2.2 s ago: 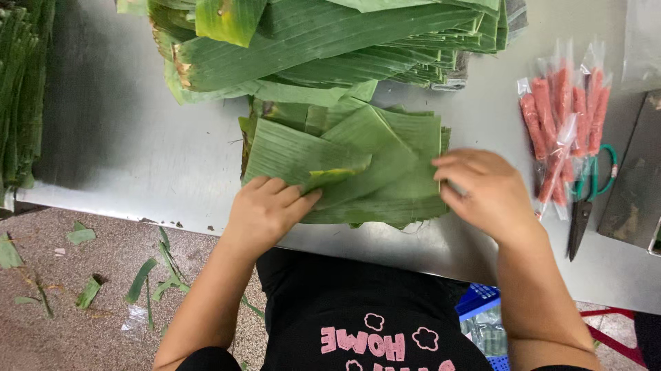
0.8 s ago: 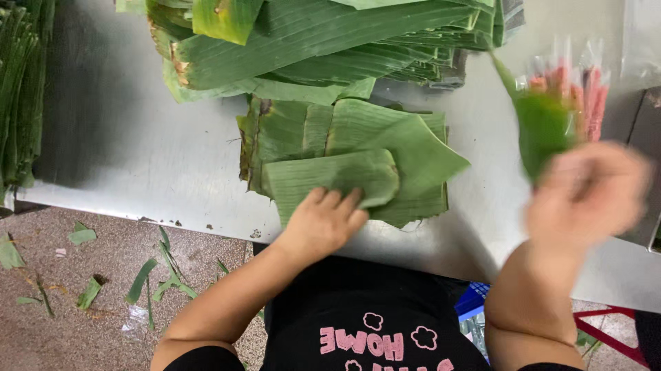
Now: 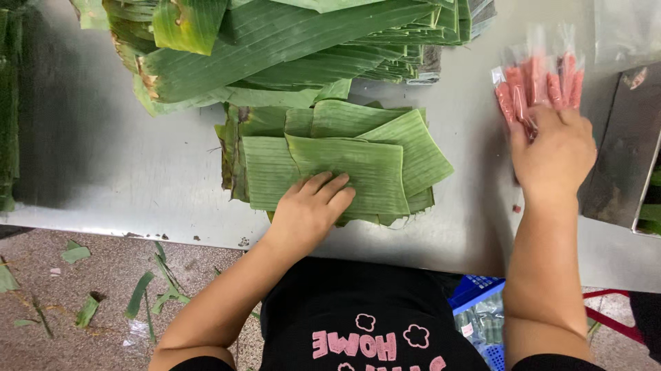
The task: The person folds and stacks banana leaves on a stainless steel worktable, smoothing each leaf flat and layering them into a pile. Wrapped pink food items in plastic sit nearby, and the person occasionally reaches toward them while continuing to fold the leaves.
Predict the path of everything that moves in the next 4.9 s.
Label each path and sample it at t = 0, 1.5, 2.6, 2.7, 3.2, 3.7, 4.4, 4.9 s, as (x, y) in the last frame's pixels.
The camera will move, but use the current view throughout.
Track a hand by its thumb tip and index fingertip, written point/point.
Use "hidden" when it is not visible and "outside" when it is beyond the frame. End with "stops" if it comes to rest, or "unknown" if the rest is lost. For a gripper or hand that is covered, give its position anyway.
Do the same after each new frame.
pointed banana leaf piece: (415, 155) (396, 143) (360, 149) (355, 157) (350, 153) (364, 157) (360, 167) outside
left hand: (334, 208)/(346, 190) (348, 181)/(349, 162) (323, 184)/(326, 158) (318, 185)/(321, 170) (306, 173)/(306, 150) (321, 186)/(301, 130) (329, 176)/(345, 155) (353, 199)/(356, 166)
right hand: (518, 128)/(533, 114) (376, 193)/(369, 175) (385, 154)/(383, 127) (380, 155)/(383, 131) (390, 152)/(384, 135) (412, 147)/(409, 117) (405, 163)/(405, 133) (632, 179)/(651, 171)

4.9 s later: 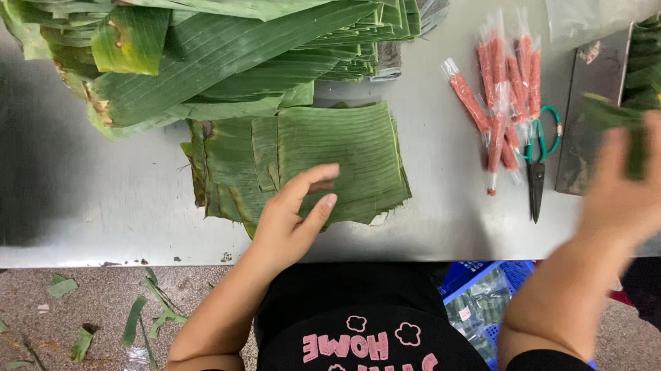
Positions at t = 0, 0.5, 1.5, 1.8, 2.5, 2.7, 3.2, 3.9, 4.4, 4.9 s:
ribbed banana leaf piece: (341, 155) (341, 161) (300, 180) (272, 153) (246, 177) (232, 168) (274, 181) (312, 187) (314, 170) (312, 171)
yellow-edged banana leaf piece: hidden hidden hidden (417, 131) (340, 163) (330, 156) (330, 181) hidden hidden hidden
left hand: (335, 200)/(333, 166) (322, 204)/(321, 179) (272, 190)/(268, 177) (264, 198)/(275, 161) (298, 209)/(312, 187) (289, 205)/(302, 183) (309, 218)/(311, 208) (308, 208)/(303, 197) (296, 194)/(292, 179) (283, 185)/(280, 176)
right hand: (600, 148)/(616, 138) (625, 114)/(620, 130) (351, 208)/(344, 189) (437, 149)/(440, 147) (436, 125)/(442, 108) (474, 110)/(485, 99) (351, 225)/(339, 199) (351, 185)/(349, 174) (362, 161)/(352, 144) (363, 153)/(356, 138)

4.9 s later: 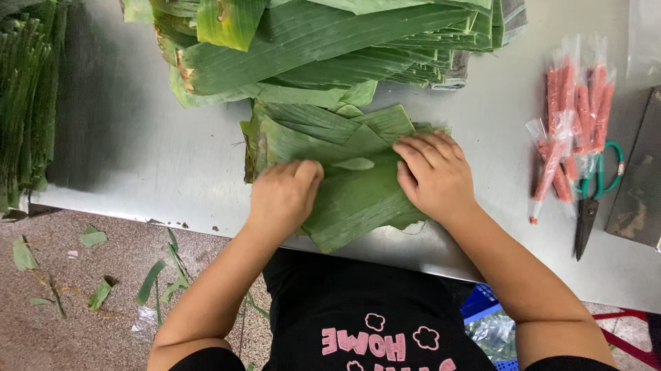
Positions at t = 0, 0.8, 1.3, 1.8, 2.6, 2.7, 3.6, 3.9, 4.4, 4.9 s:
ribbed banana leaf piece: (359, 167) (385, 151) (417, 190) hidden hidden hidden hidden hidden hidden hidden
banana leaf with brown spot: hidden hidden hidden hidden (358, 146) (364, 155) (361, 159) (360, 158) (365, 176) (361, 162)
left hand: (317, 178)/(316, 169) (369, 171)/(349, 126) (395, 198)/(408, 173) (371, 209)/(373, 186) (370, 218)/(380, 183) (346, 177)/(342, 163) (296, 95)/(276, 90) (266, 92)/(262, 88) (271, 190)/(271, 187) (110, 230)/(98, 217)
right hand: (402, 161)/(398, 144) (404, 168)/(434, 122) (459, 187)/(444, 170) (634, 262)/(646, 251) (394, 218)/(391, 203) (394, 217)/(396, 204) (368, 206)/(375, 159) (367, 205)/(374, 158) (369, 207)/(379, 169) (382, 198)/(385, 161)

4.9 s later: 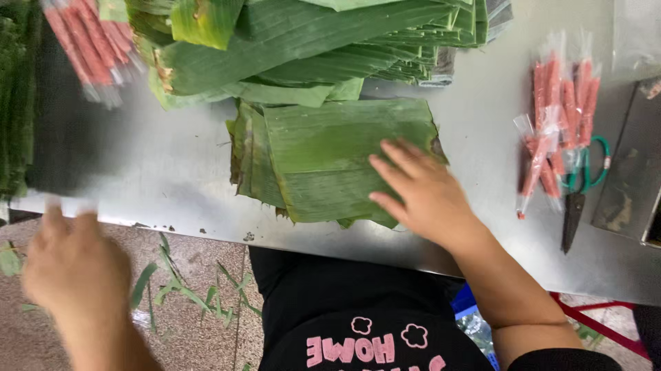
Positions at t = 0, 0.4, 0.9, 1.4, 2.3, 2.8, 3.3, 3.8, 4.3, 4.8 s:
banana leaf with brown spot: (351, 160) (362, 156) (341, 174) (345, 180) (353, 172) (352, 162) (382, 166) (382, 179) outside hidden
green banana leaf piece: hidden hidden hidden (283, 150) (283, 150) (283, 150) (283, 150) (283, 150) (336, 172) (347, 143)
plastic-wrapped pink meat stick: (535, 167) (538, 160) (417, 159) hidden hidden hidden hidden hidden hidden hidden
left hand: (97, 234)/(84, 221) (341, 168)/(354, 146) (315, 214)/(322, 196) (326, 192)/(332, 175) (312, 189)/(312, 181) (306, 177)/(310, 158) (340, 187)/(328, 137) (351, 193)/(354, 164) (351, 227)/(364, 186) (296, 171)/(292, 156)
right hand: (373, 195)/(375, 158) (525, 176)/(541, 184) (428, 178)/(432, 179) (369, 210)/(359, 194) (386, 172)/(382, 154) (392, 166)/(388, 148) (425, 159)/(426, 129) (417, 176)/(408, 149) (659, 236)/outside (608, 197)/(632, 188)

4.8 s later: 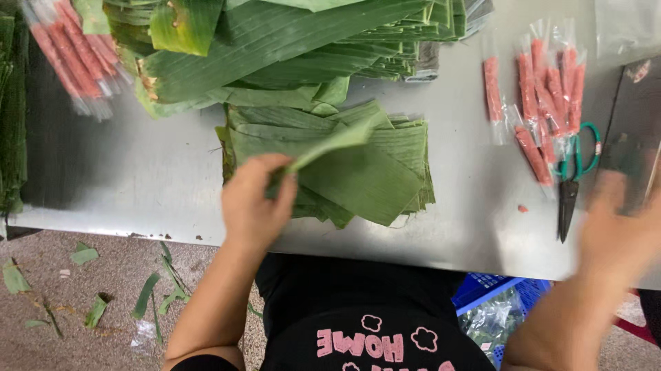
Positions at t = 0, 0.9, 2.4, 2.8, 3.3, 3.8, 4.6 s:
green banana leaf piece: (336, 142) (376, 156) (361, 170) (351, 174) (345, 185) (347, 164) (338, 148)
left hand: (290, 173)/(285, 158) (361, 188)/(335, 134) (340, 185)/(343, 173) (330, 218)/(340, 199) (325, 201)/(325, 189) (316, 188)/(317, 172) (301, 166)/(302, 150)
right hand: (604, 182)/(627, 172) (380, 228)/(356, 211) (370, 192)/(373, 181) (382, 200)/(367, 188) (387, 186)/(384, 177) (390, 164)/(385, 143) (393, 150)/(384, 120)

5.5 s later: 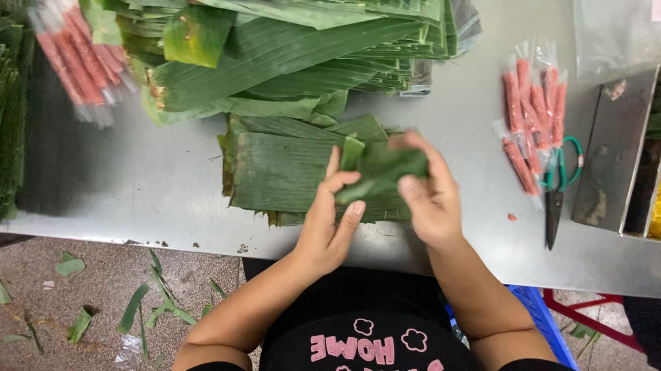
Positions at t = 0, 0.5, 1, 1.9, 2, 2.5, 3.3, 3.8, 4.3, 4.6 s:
green banana leaf piece: (382, 170) (565, 163) hidden hidden hidden hidden hidden hidden hidden hidden
long banana leaf piece: (294, 173) (294, 173) (330, 177) (309, 190) (304, 167) (324, 173) (344, 178) (348, 184) (338, 171) (340, 174)
plastic-wrapped pink meat stick: (519, 166) (519, 166) (519, 166) (516, 159) (516, 158) (480, 156) hidden hidden hidden hidden
left hand: (357, 206)/(352, 178) (354, 221)/(361, 182) (327, 206)/(327, 194) (280, 187)/(290, 166) (283, 194)/(295, 168) (290, 203)/(299, 193) (336, 217)/(341, 202) (326, 212)/(333, 193) (302, 187)/(306, 172) (305, 195)/(304, 186)
right hand: (402, 183)/(409, 144) (578, 188)/(591, 172) (625, 168)/(639, 184) (492, 170)/(503, 160) (518, 175)/(534, 166) (490, 171)/(501, 167) (371, 221)/(363, 197) (377, 202)/(369, 185) (379, 174)/(371, 150) (364, 173)/(370, 147)

